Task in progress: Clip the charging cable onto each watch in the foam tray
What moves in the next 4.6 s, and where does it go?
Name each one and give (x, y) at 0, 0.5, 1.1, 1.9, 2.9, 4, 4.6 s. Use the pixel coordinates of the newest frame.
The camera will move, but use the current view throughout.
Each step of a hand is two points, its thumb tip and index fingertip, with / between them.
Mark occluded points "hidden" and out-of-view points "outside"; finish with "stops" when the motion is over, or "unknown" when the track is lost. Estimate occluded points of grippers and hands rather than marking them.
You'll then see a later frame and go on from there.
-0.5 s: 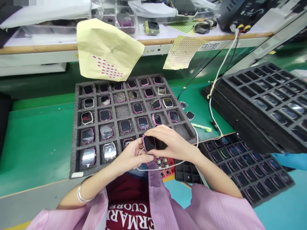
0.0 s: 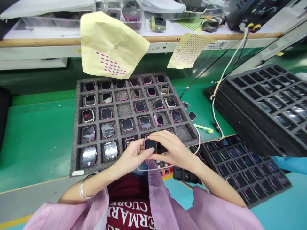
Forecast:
black charging clip with white cable: (145, 149) (145, 149) (146, 149) (166, 151) (222, 118) hidden hidden
purple smartwatch: (151, 146) (151, 147) (151, 147) (185, 134) stops
left hand: (157, 148)/(157, 147) (157, 148)/(157, 147) (158, 149)/(157, 148) (161, 154)/(162, 151) (190, 144)/(184, 135) (115, 81)/(115, 82) (114, 75)/(113, 75)
right hand: (148, 158)/(147, 141) (149, 159)/(148, 141) (150, 160)/(149, 141) (186, 139)/(186, 127) (209, 116)/(209, 113) (128, 80)/(129, 78) (117, 74)/(114, 71)

